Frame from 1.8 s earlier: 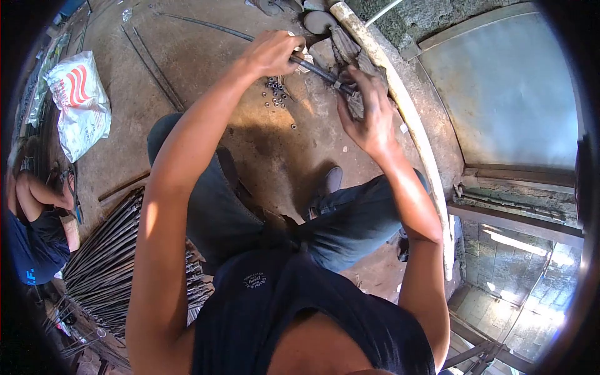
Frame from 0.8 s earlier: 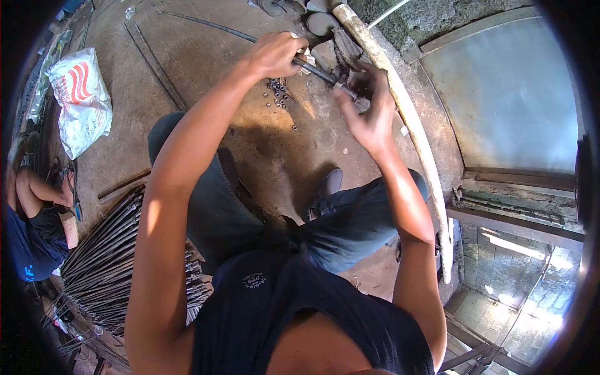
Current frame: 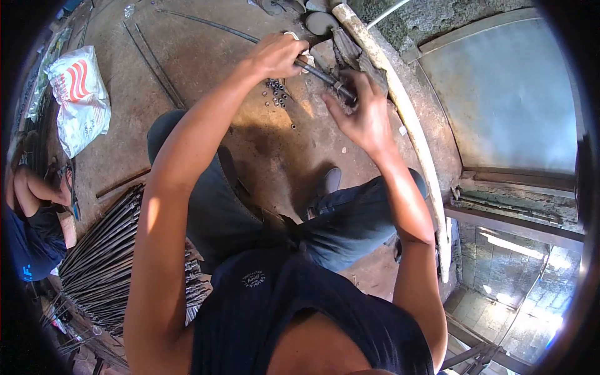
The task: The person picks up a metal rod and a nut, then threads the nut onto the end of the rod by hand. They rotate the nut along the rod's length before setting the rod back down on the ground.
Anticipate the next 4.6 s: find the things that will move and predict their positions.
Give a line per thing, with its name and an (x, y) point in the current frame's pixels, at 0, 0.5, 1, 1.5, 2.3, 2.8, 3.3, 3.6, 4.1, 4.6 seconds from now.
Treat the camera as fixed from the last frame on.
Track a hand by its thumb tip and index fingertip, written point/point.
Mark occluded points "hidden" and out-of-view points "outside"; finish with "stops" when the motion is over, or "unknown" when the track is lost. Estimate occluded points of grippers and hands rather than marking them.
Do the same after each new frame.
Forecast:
steel hex nut: (337, 85) (335, 86) (335, 89) (334, 87) (333, 89) (332, 91) (330, 93) stops
left hand: (288, 65)/(298, 49) (290, 67)/(299, 52) (288, 69)/(296, 57) (291, 67)/(297, 57) (291, 70)/(298, 57) (290, 75)/(296, 64) (289, 83)/(294, 67) (301, 80)/(290, 68) (289, 81)/(294, 68) (293, 76)/(290, 69)
right hand: (330, 91)/(340, 80) (330, 92)/(341, 75) (330, 100)/(340, 99) (328, 94)/(342, 77) (323, 95)/(335, 80) (329, 100)/(337, 89) (322, 110)/(330, 108) (328, 94)/(336, 99) (326, 103)/(337, 97) (326, 100)/(339, 89)

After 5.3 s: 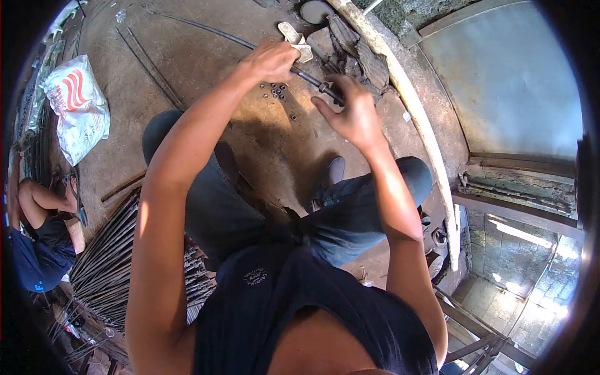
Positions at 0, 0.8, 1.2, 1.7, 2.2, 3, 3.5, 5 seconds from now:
long threaded metal rod: (245, 43) (286, 33) (296, 42) (308, 44) (241, 28) stops
steel hex nut: (323, 87) (314, 42) (325, 53) (343, 60) (341, 76) (319, 65) stops
left hand: (285, 74)/(286, 64) (276, 31)/(281, 19) (279, 41)/(285, 27) (286, 46)/(283, 32) (280, 59)/(293, 39) (281, 56)/(294, 38) (281, 49)/(299, 32) (287, 48)/(296, 36)
right hand: (316, 92)/(329, 82) (348, 78)/(347, 86) (295, 88)/(293, 92) (260, 104)/(263, 89) (271, 107)/(271, 106) (357, 89)/(361, 76) (353, 88)/(358, 74) (350, 82)/(359, 78)

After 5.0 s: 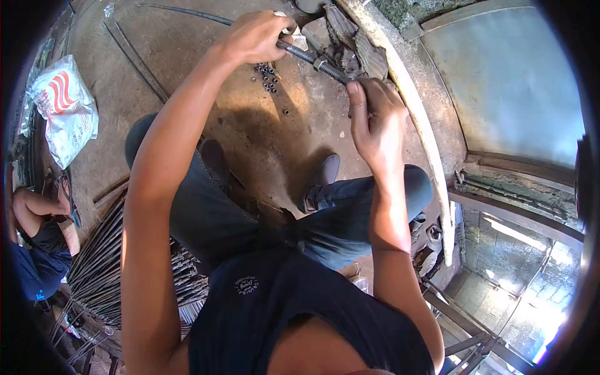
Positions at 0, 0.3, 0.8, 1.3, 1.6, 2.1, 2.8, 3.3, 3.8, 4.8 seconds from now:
right hand: (349, 87)/(359, 83) (344, 86)/(355, 83) (352, 77)/(348, 105) (362, 67)/(354, 110) (359, 71)/(349, 110) (359, 72)/(347, 111) (366, 84)/(356, 81) (348, 90)/(364, 76) (341, 97)/(352, 82) (330, 101)/(342, 92)

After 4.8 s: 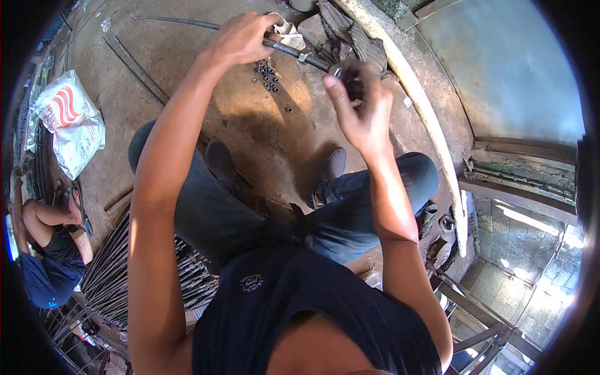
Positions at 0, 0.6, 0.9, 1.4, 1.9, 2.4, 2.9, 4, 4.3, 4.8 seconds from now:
long threaded metal rod: (212, 26) (216, 31) (215, 30) (215, 30) (215, 31) (215, 32) (217, 33) stops
steel hex nut: (303, 57) (305, 64) (305, 65) (305, 65) (306, 67) (306, 66) (307, 68) (306, 69) (306, 72) (307, 74)
steel hex nut: (336, 72) (332, 75) (331, 76) (327, 79) (327, 78) (323, 78) (323, 78) (319, 77) (317, 81) (315, 81)
left hand: (264, 46)/(278, 22) (265, 52)/(283, 30) (263, 53)/(280, 33) (259, 55)/(277, 32) (263, 58)/(279, 34) (262, 55)/(281, 34) (264, 59)/(281, 37) (263, 62)/(281, 39) (261, 65)/(279, 42) (269, 64)/(277, 42)
right hand: (323, 91)/(334, 80) (326, 81)/(335, 78) (325, 82)/(338, 80) (326, 74)/(331, 68) (322, 85)/(333, 73) (314, 85)/(330, 68) (311, 104)/(318, 95) (317, 90)/(337, 60) (318, 89)/(329, 62) (317, 79)/(334, 54)

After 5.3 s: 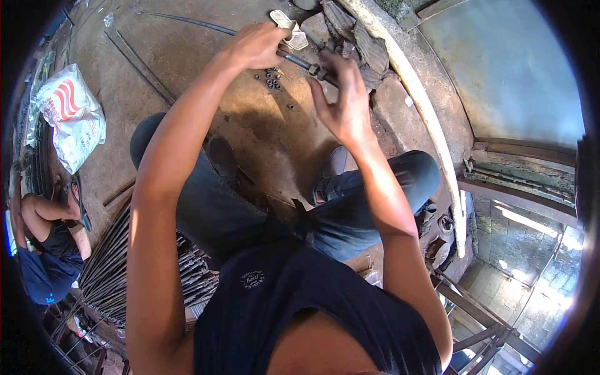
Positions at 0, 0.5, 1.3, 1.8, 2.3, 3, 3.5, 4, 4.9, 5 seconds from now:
long threaded metal rod: (227, 31) (227, 33) (228, 32) (233, 34) (219, 16) hidden hidden (128, 17) (193, 69) (207, 81)
steel hex nut: (313, 69) (313, 72) (313, 70) (312, 59) (311, 48) hidden hidden hidden (129, 29) (128, 28)
steel hex nut: (321, 74) (318, 75) (319, 74) (318, 60) (317, 49) hidden hidden hidden (127, 27) (125, 27)
left hand: (276, 57)/(284, 38) (275, 60)/(284, 40) (273, 62)/(288, 41) (272, 61)/(283, 46) (280, 29)/(289, 17) unknown
right hand: (317, 80)/(337, 49) (319, 85)/(345, 55) (311, 81)/(323, 68) (314, 78)/(322, 84) (372, 52)/(350, 64) unknown

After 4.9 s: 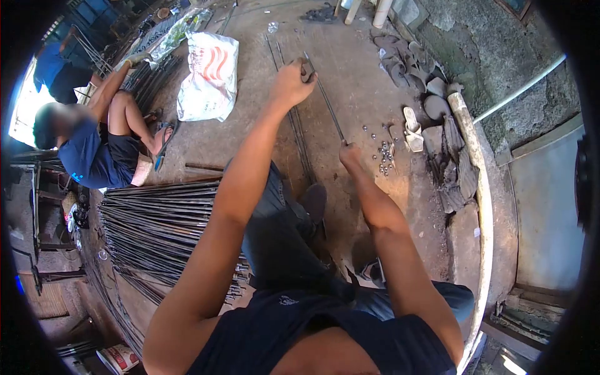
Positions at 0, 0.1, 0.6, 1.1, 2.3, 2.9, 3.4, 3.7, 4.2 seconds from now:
long threaded metal rod: (336, 122) (342, 138) (344, 166) (341, 160) (331, 66) (354, 73) (371, 80) (369, 79) (357, 71)
steel hex nut: hidden hidden hidden hidden hidden hidden hidden (370, 168) (447, 146)
left hand: (315, 75)/(304, 64) (318, 80)/(308, 67) (332, 103)/(324, 87) (341, 125)/(335, 108) (384, 87)/(385, 77) (402, 93)/(397, 90) (417, 108)/(405, 104) (402, 112)/(407, 103) (409, 93)/(396, 93)
right hand: (342, 138)/(345, 151) (347, 146)/(343, 152) (364, 194)/(366, 194) (362, 238)/(367, 233) (436, 131)/(426, 132) (406, 183)/(404, 185) (369, 159)/(374, 152) (365, 167)/(371, 162) (442, 154)/(449, 143)

